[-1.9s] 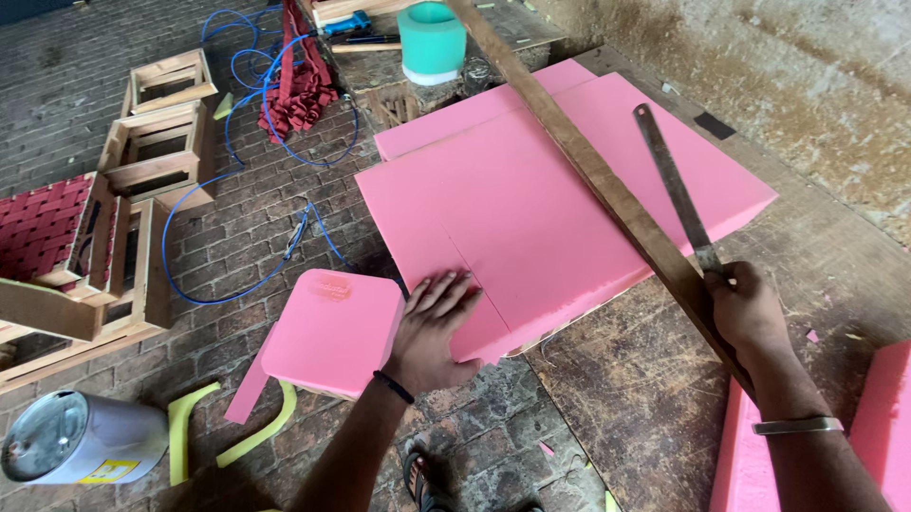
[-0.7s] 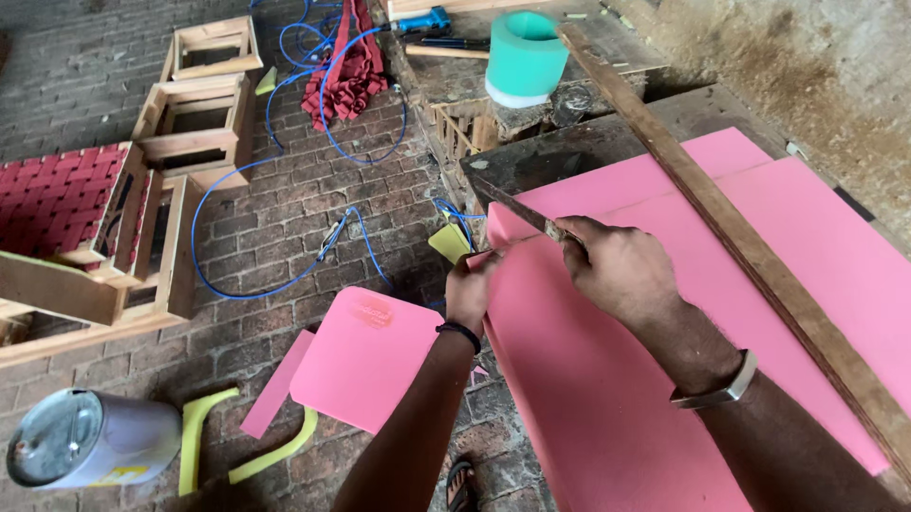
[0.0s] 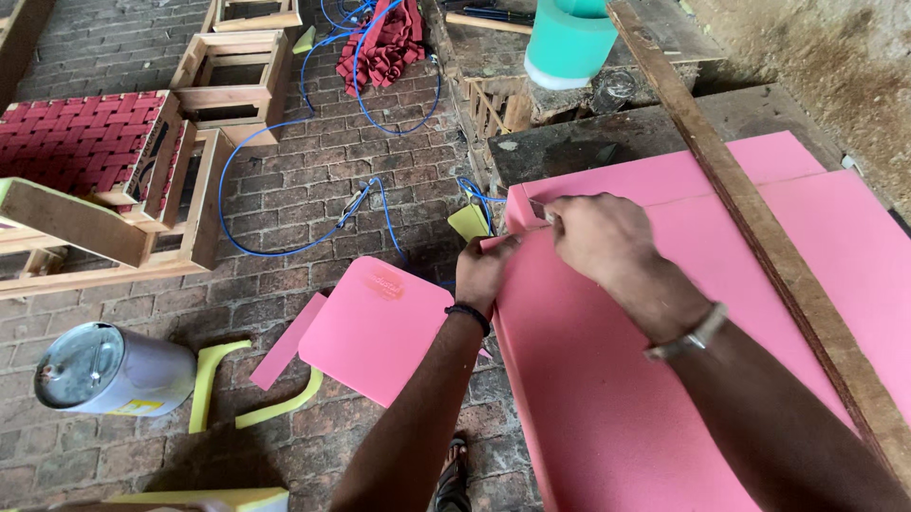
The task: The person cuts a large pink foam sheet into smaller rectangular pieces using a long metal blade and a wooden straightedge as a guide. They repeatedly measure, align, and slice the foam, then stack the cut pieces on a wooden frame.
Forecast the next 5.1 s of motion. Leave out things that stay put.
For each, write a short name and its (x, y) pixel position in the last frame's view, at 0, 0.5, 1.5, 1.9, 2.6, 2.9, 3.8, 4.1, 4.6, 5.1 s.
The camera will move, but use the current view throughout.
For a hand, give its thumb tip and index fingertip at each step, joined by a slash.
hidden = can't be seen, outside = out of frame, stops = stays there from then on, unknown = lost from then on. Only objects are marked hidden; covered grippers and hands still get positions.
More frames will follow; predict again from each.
long metal blade: (541, 212) (546, 237) (551, 253) (551, 261) (566, 284) (574, 297) (594, 363) hidden hidden hidden
left hand: (514, 237)/(507, 240) (516, 239)/(507, 241) (509, 237)/(502, 245) (509, 238)/(502, 243) (513, 225)/(506, 227) (525, 259)/(462, 243) (548, 319)/(488, 278) (548, 321)/(514, 278) (551, 322)/(518, 280) (549, 319)/(504, 274)
right hand: (561, 222)/(552, 217) (566, 249)/(552, 244) (577, 269)/(561, 263) (573, 275)/(561, 272) (572, 283)/(565, 282) (592, 308)/(578, 295) (629, 401)/(614, 378) (596, 373)/(591, 362) (614, 414)/(603, 393) (633, 460)/(622, 441)

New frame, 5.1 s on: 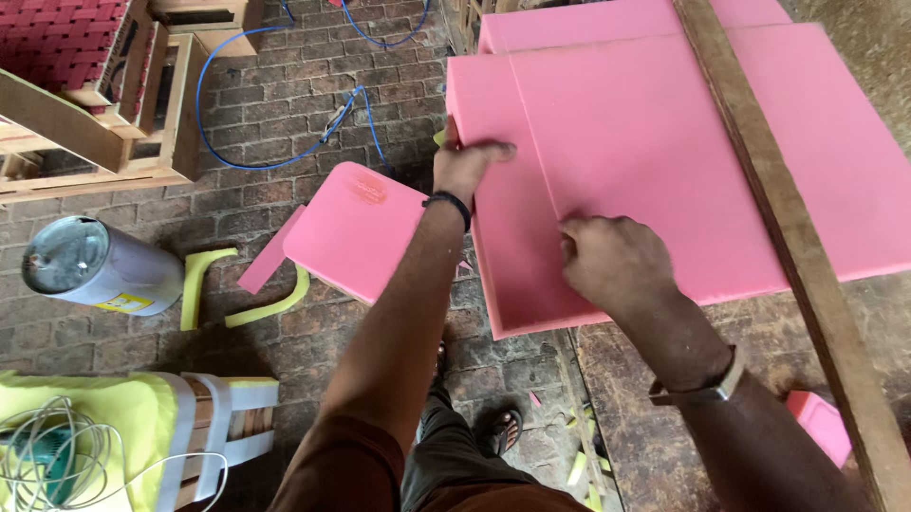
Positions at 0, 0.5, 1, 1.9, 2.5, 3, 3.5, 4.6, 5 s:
long metal blade: hidden hidden (596, 327) (535, 340) (531, 418) outside hidden (803, 444) outside
thick pink foam strip: hidden hidden (507, 201) (419, 251) (476, 363) (591, 447) (589, 471) (581, 457) outside
small pink foam offcut: hidden hidden hidden hidden hidden hidden hidden (734, 459) outside
left hand: (511, 153)/(473, 124) (511, 155)/(459, 117) (507, 156)/(478, 122) (412, 232)/(379, 183) (449, 321)/(446, 320) (557, 401)/(557, 400) (557, 424)/(557, 418) (596, 472)/(621, 399) outside/(722, 475)
right hand: (573, 244)/(568, 238) (588, 283)/(584, 289) (617, 347)/(613, 357) (577, 404)/(578, 378) outside/(611, 501) outside outside (727, 484)/(720, 498) outside

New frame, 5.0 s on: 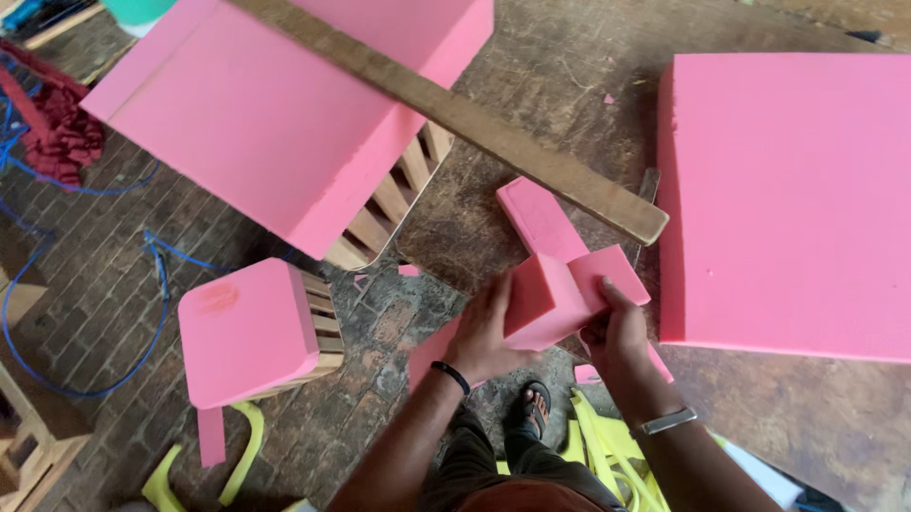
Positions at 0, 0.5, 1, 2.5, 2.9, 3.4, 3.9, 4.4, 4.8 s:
long metal blade: (645, 206) outside outside (689, 304) (640, 292) (573, 292) (405, 455) (233, 421) (467, 314)
thick pink foam strip: (512, 316) (680, 374) (734, 386) (617, 328) (609, 317) (522, 330) outside outside outside
narrow pink foam strip: (569, 263) (569, 263) (569, 263) (569, 263) (610, 276) (566, 265) (398, 420) outside outside
small pink foam offcut: (608, 279) (786, 376) outside hidden hidden hidden hidden hidden hidden
left hand: (539, 354)/(510, 264) (671, 406)/(686, 369) (706, 390)/(746, 303) (587, 299)/(586, 311) (571, 288)/(558, 291) (508, 337)/(512, 329) outside/(352, 508) outside (474, 376)/(470, 366)
right hand: (603, 274)/(602, 296) (804, 384)/(800, 389) outside (699, 344)/(695, 335) (659, 337)/(644, 328) (573, 361)/(563, 371) outside (301, 453)/(304, 456) (491, 358)/(490, 359)

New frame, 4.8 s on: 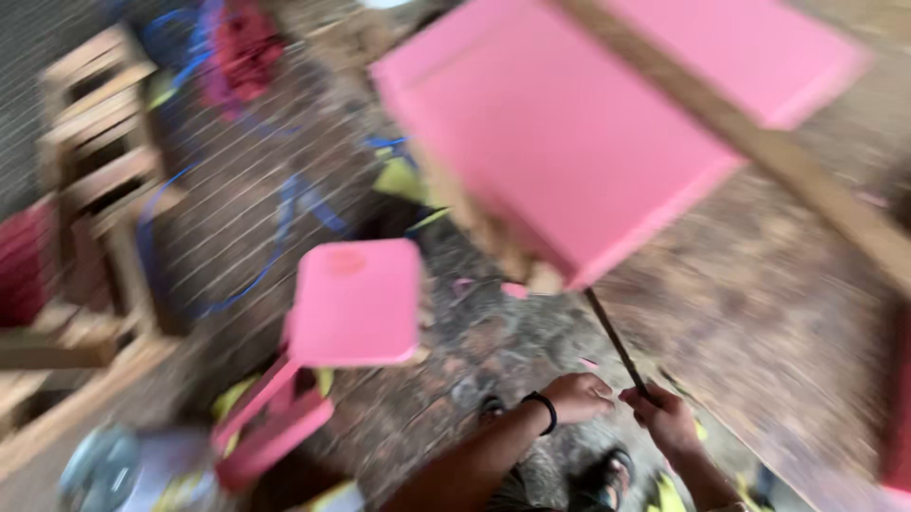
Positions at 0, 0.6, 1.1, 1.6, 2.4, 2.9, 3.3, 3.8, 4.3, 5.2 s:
long metal blade: (613, 338) outside outside outside hidden hidden (582, 443) (325, 263) (488, 147) hidden
long wooden straightedge: (733, 125) (733, 125) (733, 125) (733, 125) (733, 125) (733, 125) (733, 125) (733, 125) (733, 125) (802, 99)
large pink foam block: outside outside outside outside outside outside (424, 413) (222, 367) (270, 267) (270, 267)
left hand: (606, 406)/(599, 393) (797, 452)/(784, 445) (812, 386)/(757, 348) (763, 334)/(728, 311) (551, 465)/(598, 442) (445, 373)/(467, 405) (306, 342)/(323, 337) (102, 498)/(109, 476) (348, 362)/(355, 354) (581, 243)/(599, 202)
right hand: (629, 395)/(625, 395) outside outside outside outside outside (523, 462)/(519, 450) (327, 302)/(327, 300) (491, 238)/(476, 240) (801, 329)/(797, 334)

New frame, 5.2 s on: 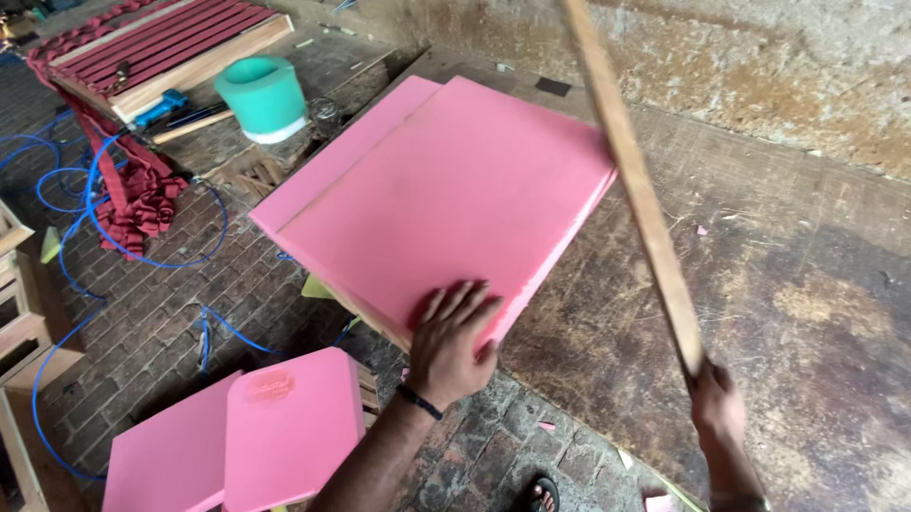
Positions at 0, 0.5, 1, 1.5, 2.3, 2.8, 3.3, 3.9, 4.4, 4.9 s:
long metal blade: hidden hidden (603, 250) (647, 23) (499, 128) (478, 177) (454, 199) (451, 209) (450, 218) (455, 210)
long wooden straightedge: (635, 178) (610, 258) (642, 396) stops
pink foam sheet with slatted wooden frame: (441, 206) (441, 206) (459, 217) (496, 172) (472, 219) (482, 225) (473, 232) (480, 221) stops
left hand: (492, 336)/(498, 294) (487, 335)/(493, 296) (317, 192)/(283, 185) (364, 238)/(382, 239) (436, 231)/(420, 174) (439, 222)/(425, 173) (435, 212)/(420, 166) (439, 202)/(417, 156) (435, 202)/(410, 153) (441, 203)/(419, 162)
right hand: (702, 365)/(702, 369) (693, 356)/(698, 359) (551, 295)/(543, 290) (619, 89)/(589, 104) (498, 190)/(522, 146) (483, 214)/(489, 178) (473, 236)/(479, 209) (465, 245)/(483, 212) (453, 263)/(461, 231) (469, 284)/(487, 243)

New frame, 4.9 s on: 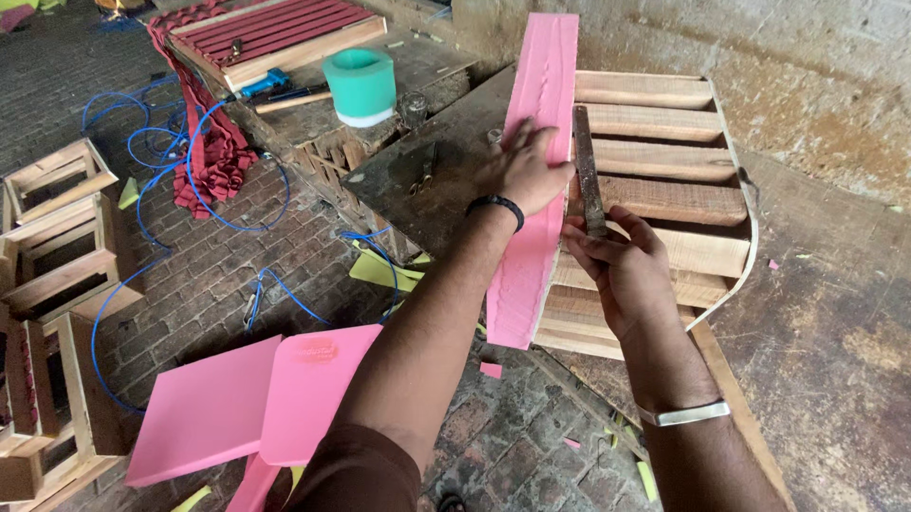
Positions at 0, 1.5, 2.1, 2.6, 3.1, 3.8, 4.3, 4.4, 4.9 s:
long metal blade: (588, 171) (577, 182) (553, 295) (787, 245) (728, 143) (567, 157) (504, 126) (533, 111) (610, 116)
pink foam sheet with slatted wooden frame: (591, 192) (596, 199) (596, 199) (596, 199) (568, 191) (545, 209) (540, 185) (539, 183) (543, 165)
left hand: (568, 168)/(548, 130) (552, 147)/(539, 116) (557, 143)/(539, 113) (647, 153)/(638, 117) (739, 251)/(718, 174) (519, 308)/(492, 248) (376, 182)/(377, 151) (372, 174)/(368, 143) (601, 167)/(580, 153)
right hand: (593, 239)/(608, 209) (568, 236)/(576, 213) (550, 334)/(559, 302) (821, 328)/(820, 289) (780, 221)/(768, 201) (660, 168)/(659, 166) (579, 192)/(577, 186) (609, 181)/(605, 174) (714, 166)/(680, 127)

